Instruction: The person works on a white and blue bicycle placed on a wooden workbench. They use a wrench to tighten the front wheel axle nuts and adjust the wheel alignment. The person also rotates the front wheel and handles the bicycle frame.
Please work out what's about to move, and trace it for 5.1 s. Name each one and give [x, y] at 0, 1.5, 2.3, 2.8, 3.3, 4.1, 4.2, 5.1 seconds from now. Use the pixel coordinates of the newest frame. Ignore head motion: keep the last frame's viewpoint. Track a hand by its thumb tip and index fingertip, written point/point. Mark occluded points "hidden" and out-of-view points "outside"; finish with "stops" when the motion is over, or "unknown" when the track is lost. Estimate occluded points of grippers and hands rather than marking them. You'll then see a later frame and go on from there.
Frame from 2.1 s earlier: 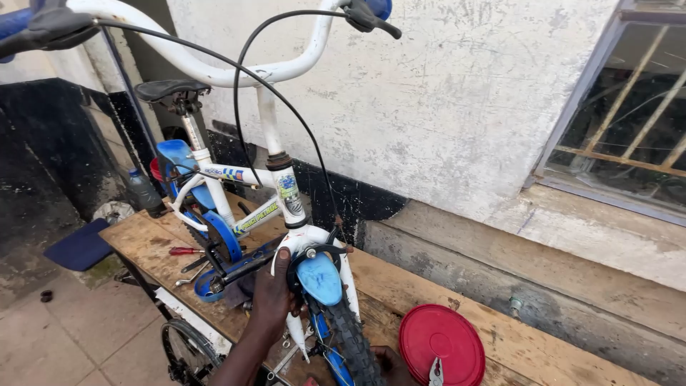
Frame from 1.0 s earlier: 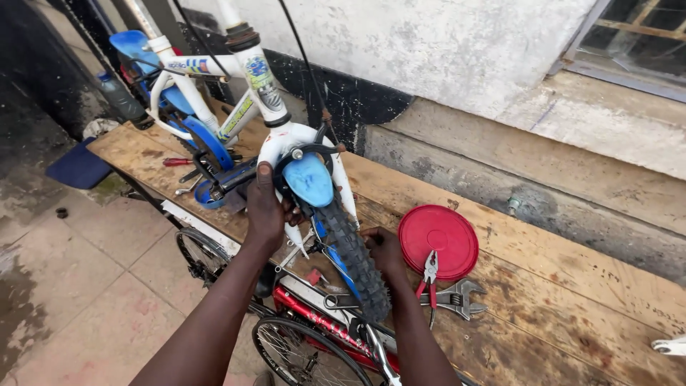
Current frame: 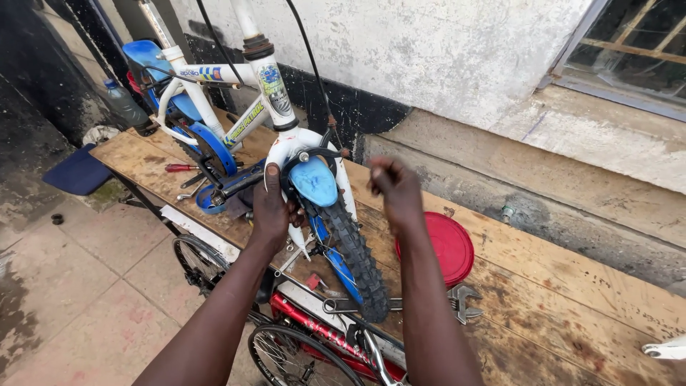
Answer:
white and blue child's bicycle: [257, 131] [251, 133] [263, 144] [264, 135] [262, 128] [265, 127] [267, 123] [258, 133]
small front wheel with blue rim: [339, 251] [355, 237] [319, 246] [316, 258] [318, 253] [329, 244] [330, 239] [316, 274]
left hand: [272, 165]/[295, 189] [278, 161]/[297, 189] [262, 178]/[287, 199] [262, 170]/[286, 186] [259, 164]/[284, 181] [270, 163]/[296, 181] [271, 163]/[295, 183] [256, 173]/[287, 182]
right hand: [375, 171]/[371, 164] [344, 265]/[349, 264] [340, 296]/[350, 285] [344, 296]/[350, 282] [347, 286]/[354, 278] [331, 267]/[366, 221] [348, 252]/[363, 235] [339, 284]/[358, 261]

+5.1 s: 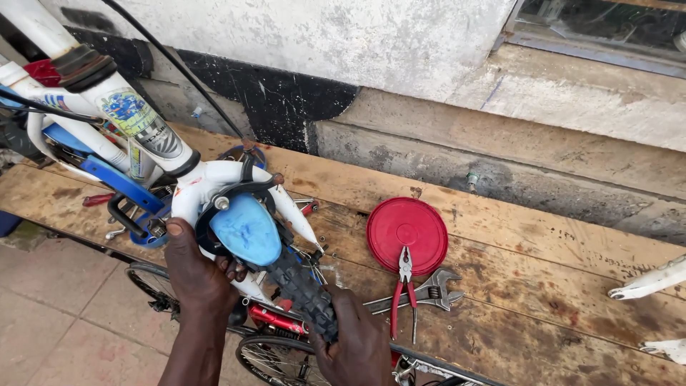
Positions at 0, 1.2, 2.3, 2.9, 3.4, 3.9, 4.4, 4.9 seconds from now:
white and blue child's bicycle: [166, 166] [152, 175] [157, 183] [157, 192] [147, 193] [154, 201] [184, 217] [203, 241]
small front wheel with blue rim: [289, 279] [280, 291] [279, 291] [280, 296] [273, 297] [277, 300] [275, 303] [283, 312]
left hand: [173, 224]/[223, 214] [155, 228]/[200, 216] [157, 227]/[210, 222] [149, 237]/[204, 249] [145, 245]/[193, 245] [148, 243]/[197, 248] [150, 248]/[194, 271] [175, 268]/[225, 251]
right hand: [310, 319]/[326, 289] [351, 351]/[312, 297] [304, 240]/[305, 239] [300, 245]/[297, 239] [299, 248]/[293, 237] [298, 245]/[291, 238] [304, 224]/[307, 256] [316, 243]/[298, 243]

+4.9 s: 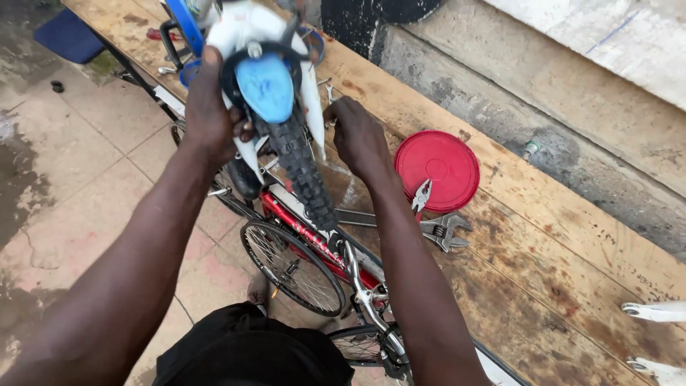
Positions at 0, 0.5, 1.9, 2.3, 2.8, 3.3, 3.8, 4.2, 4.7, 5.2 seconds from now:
white and blue child's bicycle: [241, 48] [236, 34] [206, 10] [200, 7] [206, 9] [201, 11] stops
small front wheel with blue rim: [294, 159] [292, 152] [285, 153] stops
left hand: [207, 50]/[259, 81] [207, 37]/[248, 66] [202, 38]/[233, 48] [198, 46]/[233, 65] [199, 42]/[229, 49] [198, 49]/[227, 64] [193, 39]/[234, 76] [189, 41]/[232, 85] [192, 43]/[232, 77] [194, 45]/[233, 75]
right hand: [347, 128]/[329, 120] [323, 127]/[322, 129] [319, 116]/[314, 119] [315, 119]/[310, 117] [320, 109]/[318, 133] [316, 116]/[310, 116] [314, 125]/[312, 125] [309, 116]/[308, 126] [313, 109]/[312, 137] [313, 122]/[310, 121]

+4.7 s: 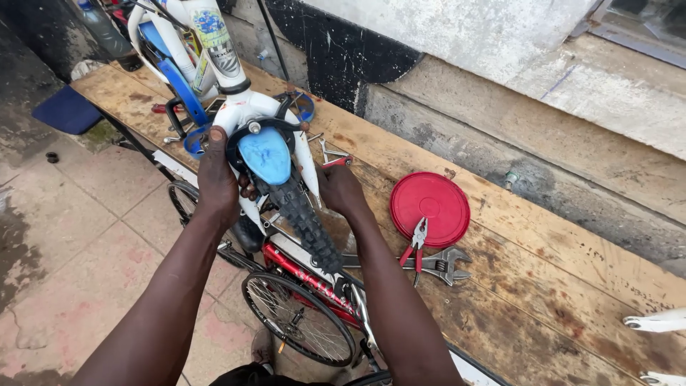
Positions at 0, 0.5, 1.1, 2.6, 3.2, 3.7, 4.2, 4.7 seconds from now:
white and blue child's bicycle: [220, 101] [222, 100] [225, 99] [235, 93] [229, 92] [235, 91] [243, 88] [244, 86]
small front wheel with blue rim: [294, 212] [295, 212] [298, 212] [313, 214] [316, 211] [322, 211] [322, 209] [321, 205]
left hand: [216, 127]/[248, 149] [218, 128]/[248, 147] [220, 128]/[248, 140] [235, 126]/[255, 133] [225, 134]/[251, 151] [245, 127]/[271, 179] [257, 129]/[277, 176] [257, 127]/[276, 173]
right hand: [316, 167]/[317, 191] [318, 177]/[314, 177] [318, 172]/[311, 186] [322, 170]/[317, 168] [319, 175]/[314, 184] [327, 171]/[320, 156] [322, 178]/[317, 161] [328, 171]/[323, 165]

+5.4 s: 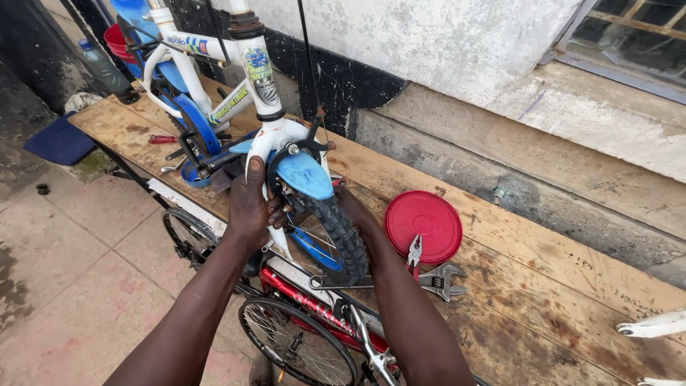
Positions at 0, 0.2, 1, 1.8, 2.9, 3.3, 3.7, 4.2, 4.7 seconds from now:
white and blue child's bicycle: [241, 118] [240, 116] [226, 117] [227, 113] [213, 100] [211, 93] [211, 88] [209, 88] [200, 79]
small front wheel with blue rim: [318, 225] [318, 225] [308, 222] [304, 220] [291, 206] [307, 198] [263, 185] [261, 186] [221, 167]
round red plastic lid: [422, 227] [422, 227] [422, 222] [477, 221] [515, 276] stops
left hand: [254, 155]/[273, 197] [254, 159]/[274, 200] [244, 154]/[267, 193] [251, 152]/[269, 191] [266, 153]/[279, 187] [310, 165]/[313, 180] [269, 152]/[279, 164] [249, 173]/[253, 160] [209, 87]/[230, 92]
right hand: [324, 192]/[314, 193] [328, 194]/[316, 186] [376, 219]/[387, 188] [439, 199]/[454, 195] [296, 211]/[304, 208] [221, 83]/[277, 53] [273, 86]/[304, 64] [262, 67]/[291, 65] [223, 64]/[269, 61]

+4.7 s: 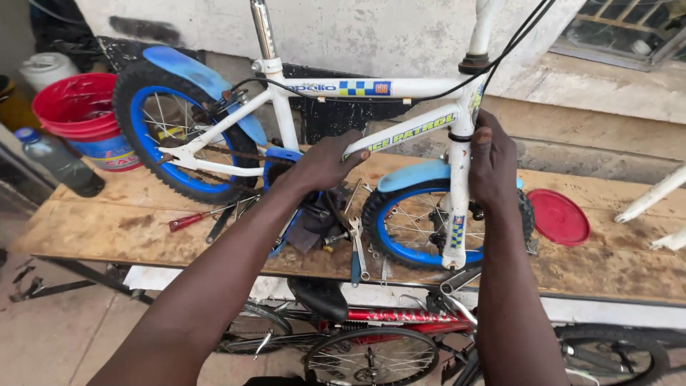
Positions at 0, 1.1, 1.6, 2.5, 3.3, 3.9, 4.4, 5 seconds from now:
white and blue child's bicycle: [359, 145] [334, 144] [338, 143] [356, 144] [347, 149] [349, 139] [343, 141] [340, 143]
small front wheel with blue rim: [442, 223] [419, 212] [423, 211] [434, 215] [439, 226] [434, 214] [430, 213] [427, 215]
left hand: [369, 150]/[363, 148] [357, 150]/[354, 144] [360, 151]/[356, 141] [353, 151]/[347, 131] [382, 153]/[366, 154] [385, 144]/[362, 149] [380, 149]/[365, 143] [377, 151]/[363, 131]
right hand: [489, 128]/[462, 111] [324, 264]/[346, 244] [450, 290]/[447, 289] [502, 198]/[504, 203] [457, 304]/[474, 301] [418, 249]/[429, 253] [423, 246]/[429, 249] [429, 247]/[424, 251]

